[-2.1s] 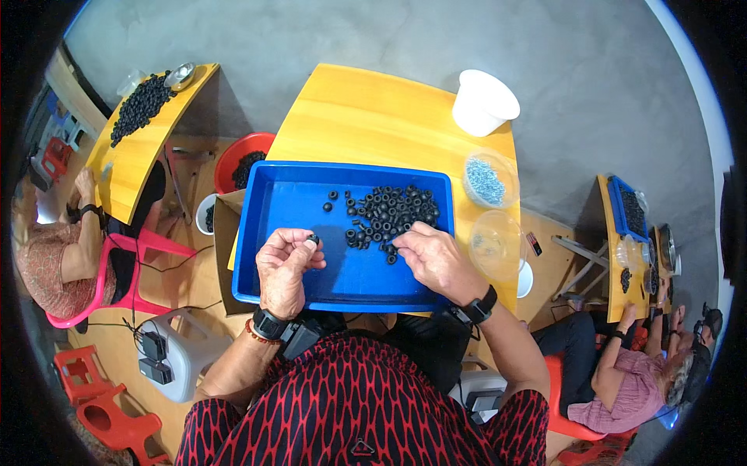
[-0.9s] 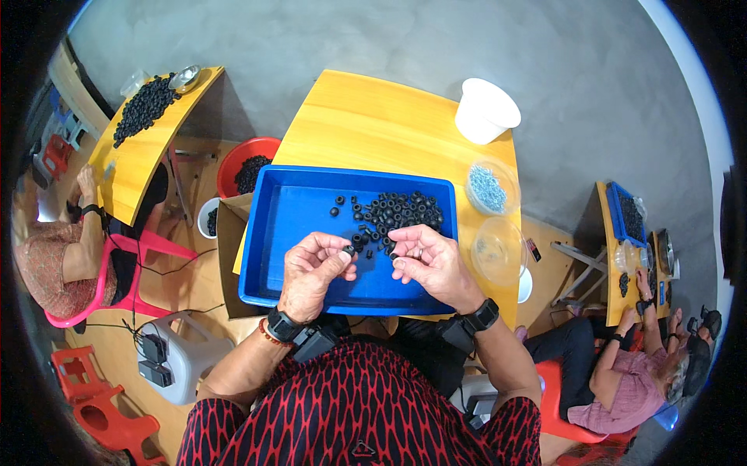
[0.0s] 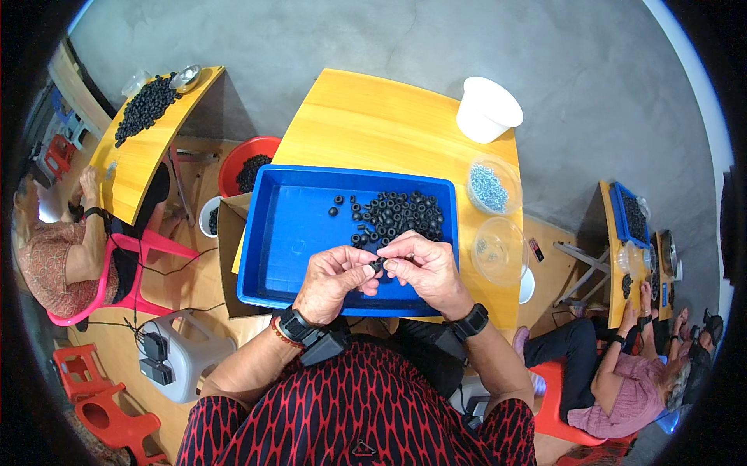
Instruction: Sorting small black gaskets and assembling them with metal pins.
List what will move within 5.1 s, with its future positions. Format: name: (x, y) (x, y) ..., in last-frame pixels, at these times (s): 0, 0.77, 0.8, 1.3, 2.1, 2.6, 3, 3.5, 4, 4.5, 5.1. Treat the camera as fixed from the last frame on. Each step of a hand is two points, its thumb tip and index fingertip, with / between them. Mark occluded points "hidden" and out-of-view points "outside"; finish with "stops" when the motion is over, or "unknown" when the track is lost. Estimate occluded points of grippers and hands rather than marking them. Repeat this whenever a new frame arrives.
left hand: (369, 267)/(372, 259) (370, 272)/(373, 266) (370, 273)/(373, 267) (373, 270)/(380, 268) (375, 268)/(374, 269) (375, 267)/(376, 271) (375, 272)/(373, 273) (384, 273)/(385, 278) (377, 267)/(378, 267) (376, 268)/(379, 264) (372, 263)/(375, 255)
right hand: (388, 265)/(381, 254) (387, 267)/(379, 262) (386, 267)/(379, 262) (389, 273)/(380, 266) (373, 287)/(390, 272) (373, 281)/(389, 266) (374, 283)/(383, 259) (380, 286)/(387, 268) (378, 281)/(378, 256) (388, 264)/(379, 251) (386, 262)/(378, 257)

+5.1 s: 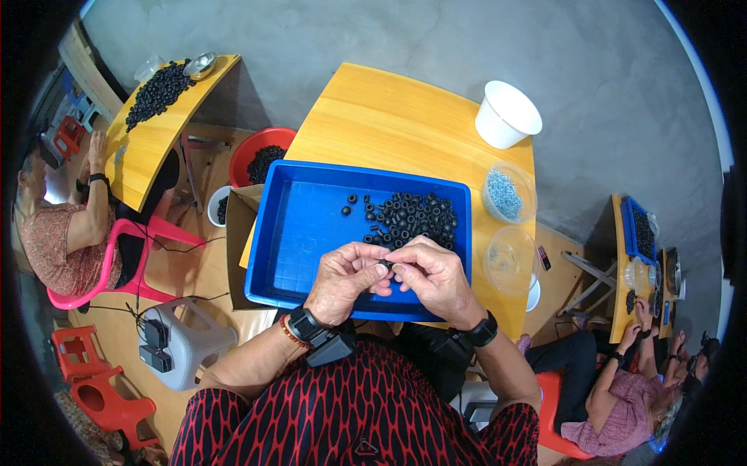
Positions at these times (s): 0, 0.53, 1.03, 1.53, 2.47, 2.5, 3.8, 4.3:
left hand: (383, 266)/(387, 257) (381, 268)/(387, 262) (382, 270)/(390, 265) stops
right hand: (398, 266)/(390, 261) (404, 266)/(391, 259) (405, 269)/(391, 265) (402, 272)/(387, 269) (388, 286)/(405, 272) (388, 287)/(406, 273) (403, 274)/(395, 259) (413, 280)/(399, 259)

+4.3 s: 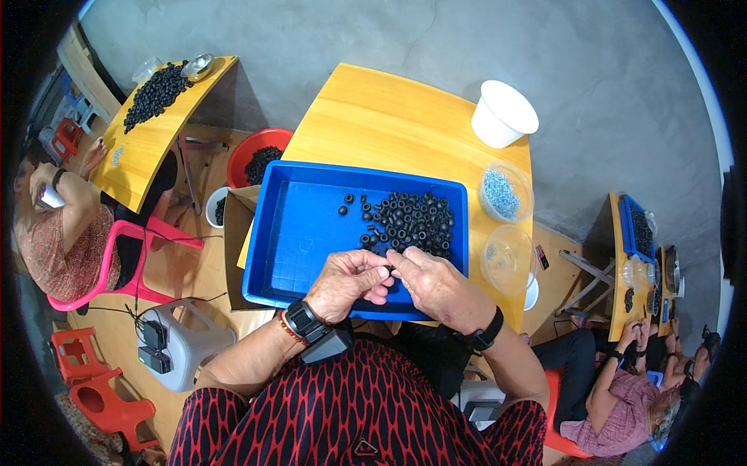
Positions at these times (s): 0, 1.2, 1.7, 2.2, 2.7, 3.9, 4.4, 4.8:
round black gasket: (389, 270) (384, 271) (388, 265) (385, 267) (386, 270) (241, 234) hidden hidden
left hand: (385, 270)/(389, 269) (379, 265)/(381, 268) (382, 263)/(384, 267) (385, 270)/(385, 273) (387, 274)/(385, 278) (238, 238)/(233, 229) (242, 262)/(244, 259) (201, 254)/(196, 249)
right hand: (410, 279)/(395, 258) (387, 284)/(394, 262) (380, 282)/(401, 271) (383, 283)/(399, 277) (385, 285)/(400, 280) (410, 262)/(415, 254) (404, 262)/(403, 252) (402, 266)/(406, 256)

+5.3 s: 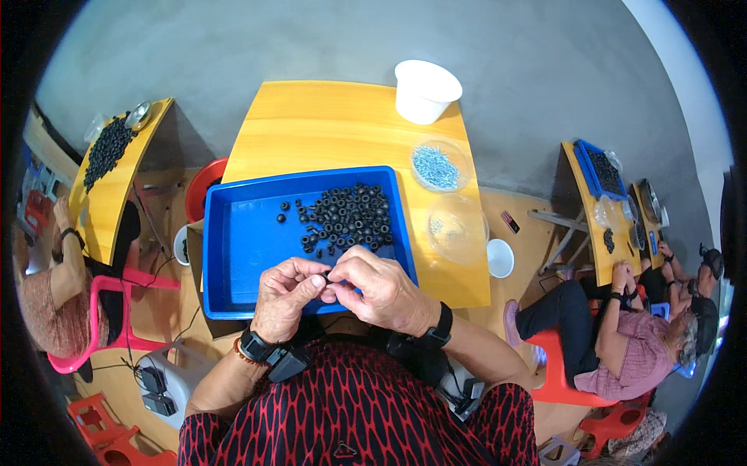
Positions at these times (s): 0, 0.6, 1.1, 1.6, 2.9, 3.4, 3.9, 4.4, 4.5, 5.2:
round black gasket: (324, 277) (324, 261) (327, 263) (331, 265) (331, 261) (326, 259) (327, 268) stops
small coiled metal pins: hidden hidden hidden (395, 251) (361, 259) (339, 263) stops
left hand: (318, 277)/(325, 268) (324, 262)/(320, 260) (326, 264)/(323, 263) (329, 265)/(329, 259) (330, 261)/(330, 256) (326, 260)/(324, 255) (335, 270)/(336, 262) stops
right hand: (339, 288)/(342, 277) (461, 232)/(461, 232) (452, 233)/(453, 231) (397, 255)/(399, 245) (374, 256)/(369, 249) (348, 266)/(345, 260) stops

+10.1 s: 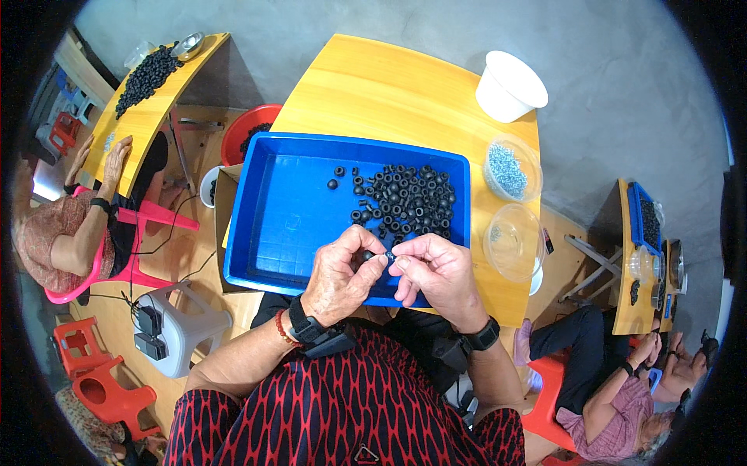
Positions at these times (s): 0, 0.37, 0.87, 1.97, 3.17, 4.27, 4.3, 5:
right hand: (402, 257)/(395, 253) (400, 257)/(393, 253) (397, 250)/(391, 244) (396, 258)/(391, 245) (403, 257)/(397, 250) (408, 262)/(401, 251) (410, 261)/(402, 250) (430, 260)/(425, 256)

